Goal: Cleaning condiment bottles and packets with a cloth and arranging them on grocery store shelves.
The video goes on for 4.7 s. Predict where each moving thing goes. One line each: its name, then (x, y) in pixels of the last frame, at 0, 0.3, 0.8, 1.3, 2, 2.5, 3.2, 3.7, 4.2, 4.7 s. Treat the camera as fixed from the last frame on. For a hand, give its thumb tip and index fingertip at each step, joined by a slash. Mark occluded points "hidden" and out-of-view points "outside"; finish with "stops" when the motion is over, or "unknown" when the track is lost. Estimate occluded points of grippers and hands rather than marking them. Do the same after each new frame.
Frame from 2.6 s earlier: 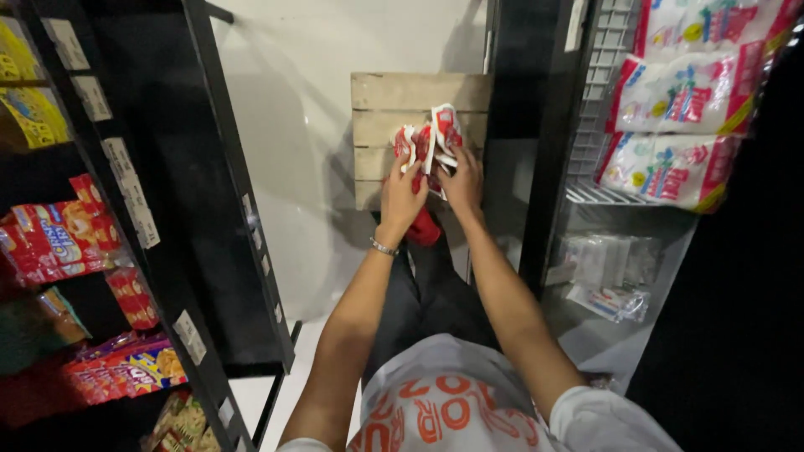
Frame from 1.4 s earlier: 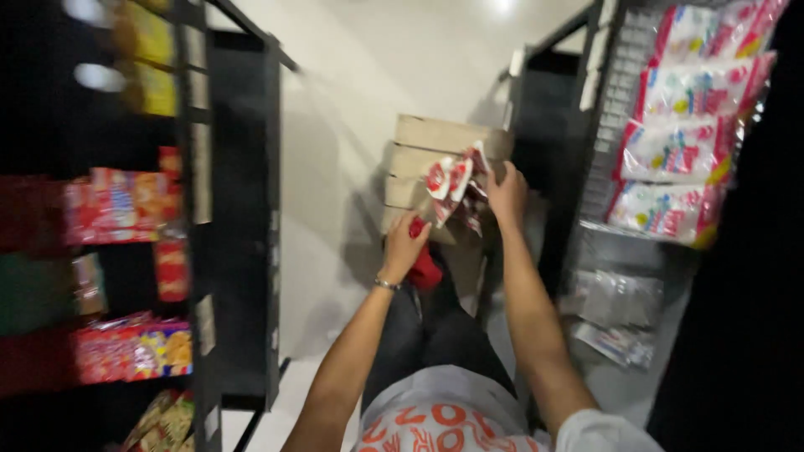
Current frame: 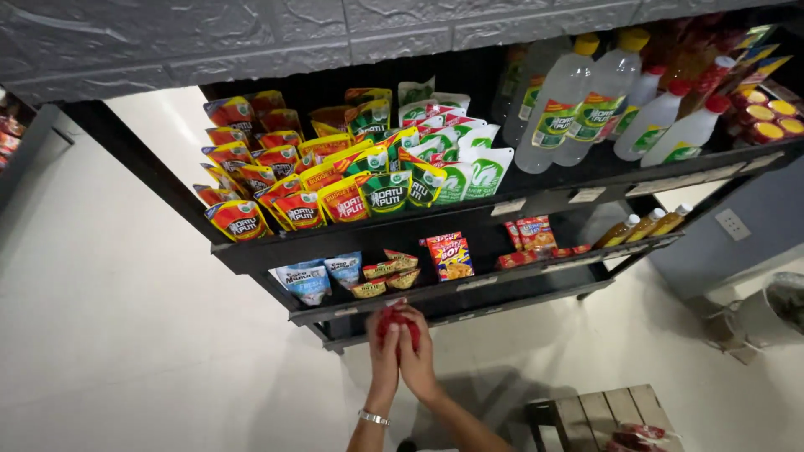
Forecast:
red cloth: (398, 329) (422, 333) (479, 281) (473, 284) (430, 290) (417, 285) (454, 321) (498, 316) (609, 341) (667, 374)
left hand: (390, 326)/(384, 309) (440, 333)/(428, 308) (472, 270)/(464, 260) (456, 277)/(451, 264) (419, 284)/(418, 264) (438, 295)/(418, 267) (442, 326)/(418, 291) (492, 312)/(481, 301) (620, 349)/(608, 307) (650, 348)/(642, 347)
right hand: (402, 326)/(398, 314) (422, 321)/(417, 310) (482, 276)/(473, 264) (486, 286)/(478, 259) (444, 302)/(432, 258) (438, 274)/(425, 250) (458, 308)/(451, 297) (507, 325)/(511, 294) (623, 362)/(606, 349) (694, 389)/(695, 388)

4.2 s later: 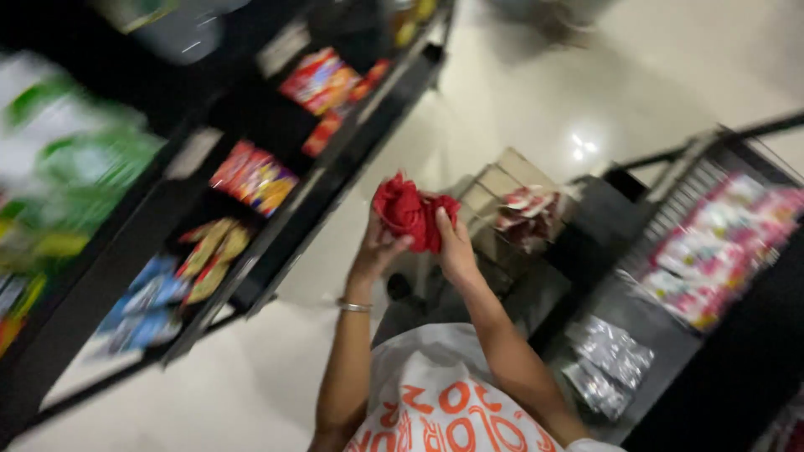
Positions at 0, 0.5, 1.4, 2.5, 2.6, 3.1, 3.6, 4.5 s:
red cloth: (413, 213) (524, 144) (549, 140) hidden hidden hidden hidden hidden
bunch of green, white and yellow pouches: (88, 179) (88, 179) (88, 179) (88, 179) (88, 179) (88, 179) (97, 172) (68, 194)
bunch of green and white pouches: (112, 138) (112, 138) (112, 138) (112, 138) (112, 138) (112, 138) (117, 134) (106, 154)
left hand: (415, 232)/(390, 182) (480, 146)/(476, 146) (489, 179)/(476, 164) (162, 245)/(99, 236) (128, 244)/(59, 240) (42, 177)/outside (26, 130)/(4, 137) outside
right hand: (445, 209)/(430, 200) (527, 162)/(530, 156) (554, 160)/(572, 138) (136, 208)/(18, 139) (125, 199)/outside (101, 176)/outside (85, 142)/(24, 116) (31, 150)/(3, 130)

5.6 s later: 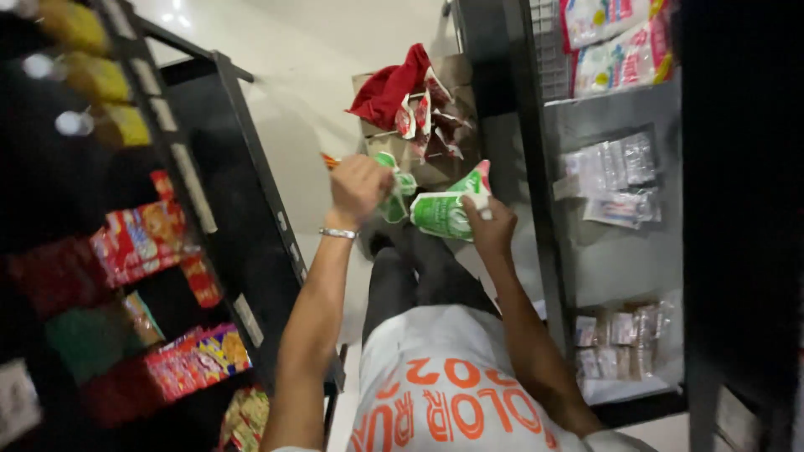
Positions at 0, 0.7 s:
bunch of green, white and yellow pouches: (389, 186) (409, 151)
bunch of green and white pouches: (450, 210) (477, 159)
left hand: (386, 168)/(373, 184) (439, 177)/(425, 173)
right hand: (461, 203)/(470, 210) (475, 167)/(484, 170)

